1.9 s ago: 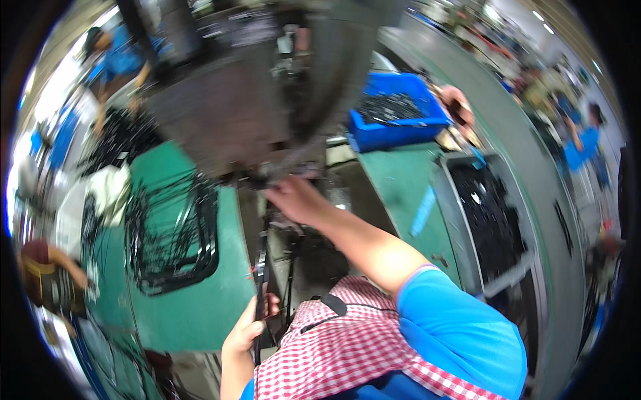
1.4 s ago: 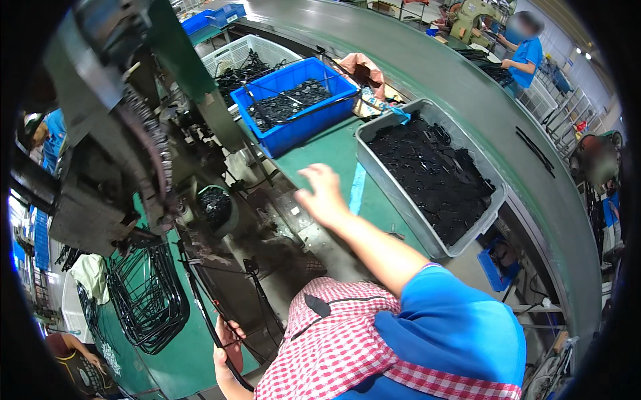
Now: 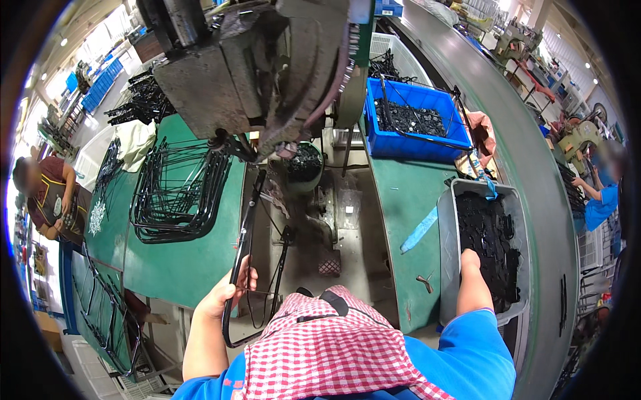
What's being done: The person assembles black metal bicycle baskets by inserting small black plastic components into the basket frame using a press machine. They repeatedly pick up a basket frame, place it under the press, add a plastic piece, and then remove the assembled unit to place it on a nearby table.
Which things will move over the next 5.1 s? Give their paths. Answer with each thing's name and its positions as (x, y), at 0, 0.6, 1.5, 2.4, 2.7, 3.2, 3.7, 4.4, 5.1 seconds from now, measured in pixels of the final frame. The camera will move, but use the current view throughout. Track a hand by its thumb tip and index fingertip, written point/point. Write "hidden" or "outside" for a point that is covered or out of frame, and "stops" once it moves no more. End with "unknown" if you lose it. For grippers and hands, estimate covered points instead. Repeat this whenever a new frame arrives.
black U-shaped metal basket frame: (258, 265) (228, 259) (195, 262) (190, 258) (199, 257) (247, 281) (523, 137) (481, 67) (414, 117)
small flat black bracket plate: hidden (323, 189) (282, 171) (282, 173) (270, 178) (352, 218) (571, 123) (487, 58) (465, 85)
left hand: (230, 289)/(253, 256) (223, 285)/(249, 254) (229, 283)/(254, 259) (243, 267)/(261, 244) (241, 268)/(260, 243) (239, 317)/(288, 277) (448, 202)/(452, 139) (406, 137)/(410, 113) (376, 187)/(376, 161)
right hand: (465, 254)/(464, 254) (344, 188)/(333, 177) (284, 157)/(273, 138) (290, 157)/(286, 133) (289, 157)/(293, 148) (348, 266)/(345, 273) (453, 268)/(451, 260) (489, 137)/(485, 138) (448, 139)/(453, 133)

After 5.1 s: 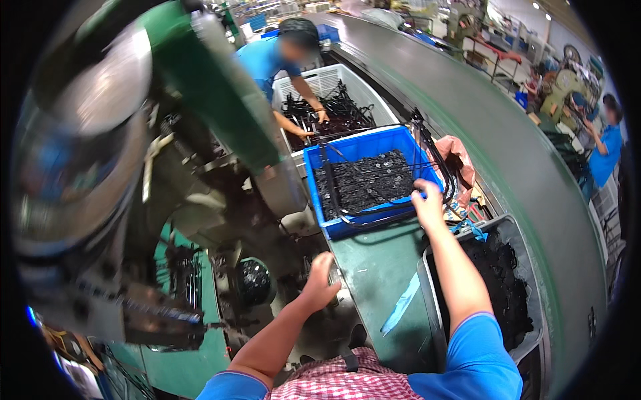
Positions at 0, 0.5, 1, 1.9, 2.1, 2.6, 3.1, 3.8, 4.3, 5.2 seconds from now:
black U-shaped metal basket frame: hidden hidden (174, 314) (162, 370) (162, 397) (217, 388) (213, 377) (228, 367) (232, 367) (248, 361)
left hand: (337, 285)/(331, 257) (219, 351)/(215, 334) (151, 336)/(155, 337) outside/(118, 368) outside/(158, 396) (217, 394)/(235, 375) (216, 383)/(233, 367) (217, 391)/(233, 368) (218, 385)/(233, 369) (237, 373)/(248, 364)
right hand: (412, 197)/(417, 186) (240, 371)/(239, 363) (203, 322)/(215, 302) (239, 351)/(235, 344) (263, 328)/(264, 325) (274, 266)/(268, 256) (249, 295)/(246, 287) (227, 308)/(228, 290) (463, 283)/(480, 272) (456, 282)/(470, 268)

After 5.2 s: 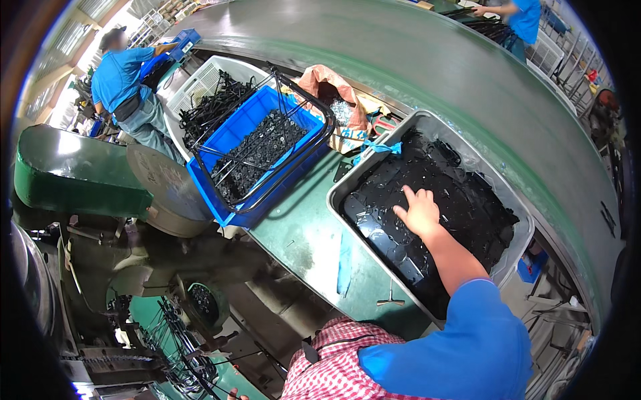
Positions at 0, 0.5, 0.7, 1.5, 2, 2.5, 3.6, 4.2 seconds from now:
black U-shaped metal basket frame: (235, 372) (235, 379) (241, 382) (233, 394) (226, 388) (230, 388) (230, 386) outside
small flat black bracket plate: hidden hidden hidden (226, 329) (192, 341) (191, 343) (194, 349) hidden
left hand: (229, 387)/(240, 375) (229, 396)/(239, 383) outside/(240, 388) outside/(239, 382) outside/(236, 374) (227, 397)/(236, 373) outside/(247, 391) outside
right hand: (399, 209)/(409, 187) (422, 165)/(425, 151) (416, 172)/(416, 162) (229, 327)/(218, 317) (174, 335)/(176, 325) (177, 336)/(171, 331) (301, 337)/(304, 339) (358, 381)/(312, 380)

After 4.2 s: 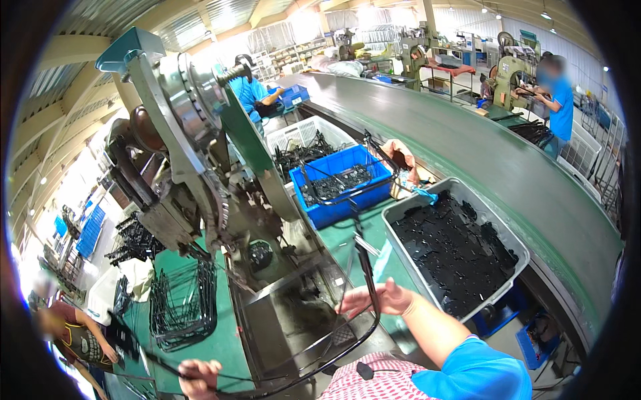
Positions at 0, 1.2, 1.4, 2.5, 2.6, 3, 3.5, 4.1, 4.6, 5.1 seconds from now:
black U-shaped metal basket frame: (275, 335) (233, 334) (224, 319) (218, 307) (219, 307) (233, 317) (248, 321) (266, 322) (245, 317) (222, 316)
small flat black bracket plate: hidden hidden hidden hidden hidden hidden hidden (416, 245) (296, 261) (242, 267)
left hand: (203, 384)/(193, 359) (242, 364)/(253, 340) (232, 356)/(245, 332) (220, 341)/(237, 322) (222, 340)/(238, 322) (224, 341)/(238, 328) (230, 339)/(239, 323) (244, 332)/(246, 317) (249, 336)/(253, 318) (229, 337)/(247, 324)
right hand: (383, 288)/(341, 297) (276, 260)/(275, 255) (281, 253)/(275, 245) (242, 271)/(243, 263) (239, 269)/(241, 260) (226, 272)/(231, 266) (288, 254)/(293, 236) (419, 248)/(425, 239) (300, 256)/(298, 249) (239, 254)/(244, 252)

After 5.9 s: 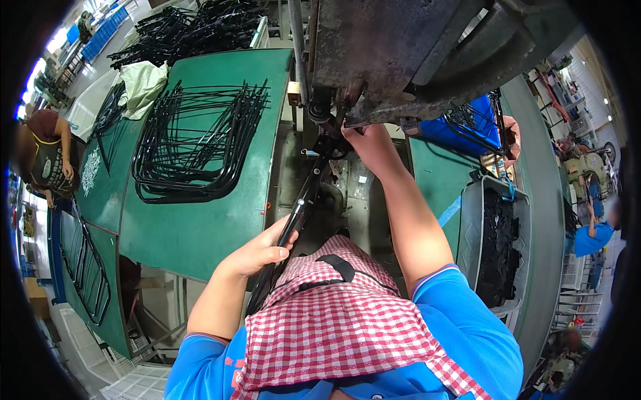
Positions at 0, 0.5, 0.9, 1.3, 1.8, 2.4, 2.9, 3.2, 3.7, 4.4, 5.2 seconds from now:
black U-shaped metal basket frame: (292, 225) (311, 269) (487, 187) (546, 152) (482, 100) (478, 123) stops
black U-shaped metal basket frame: hidden hidden hidden hidden hidden hidden hidden (194, 145) (191, 152) (166, 147) (212, 304)
small flat black bracket plate: hidden hidden (557, 120) hidden (527, 82) hidden hidden hidden hidden hidden hidden
small flat black bracket plate: (334, 146) (369, 195) (541, 106) (516, 15) (447, 29) hidden hidden hidden hidden hidden hidden
left hand: (289, 256)/(302, 218) (287, 309)/(313, 253) (455, 248)/(458, 168) (460, 114)/(447, 86) (426, 93)/(429, 82) (440, 149)/(439, 135) (265, 247)/(265, 230) (212, 279)/(213, 269) (169, 196)/(161, 200) (135, 199)/(115, 192) (222, 377)/(234, 273)
right hand: (343, 131)/(343, 128) (403, 180)/(394, 184) (408, 255)/(400, 233) (543, 257)/(542, 237) (509, 141)/(509, 140) (477, 152)/(476, 150) (305, 209)/(297, 204) (238, 150)/(257, 133) (238, 161)/(256, 135) (255, 165)/(256, 141) (341, 163)/(339, 157)

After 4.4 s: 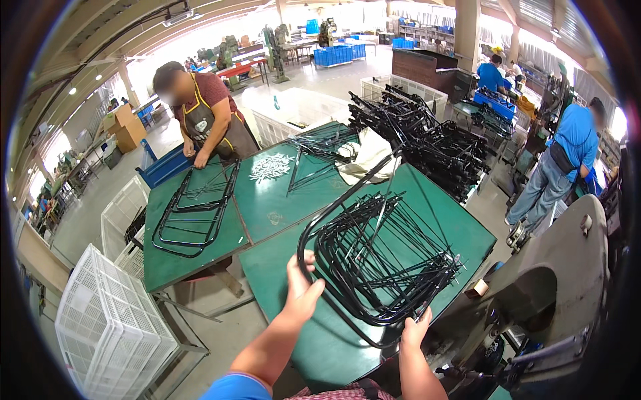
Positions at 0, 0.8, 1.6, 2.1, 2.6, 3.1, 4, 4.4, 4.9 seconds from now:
black U-shaped metal basket frame: (371, 255) outside outside outside outside (414, 398) outside outside outside
left hand: (322, 282)/(309, 255) outside outside outside outside/(423, 398) outside/(418, 393) outside/(413, 386) outside/(420, 391) outside/(420, 396)
right hand: (409, 321)/(424, 303) (455, 361)/(457, 355) (476, 350)/(483, 341) (488, 360)/(488, 358) (475, 389)/(480, 382) (479, 369)/(485, 362) unknown

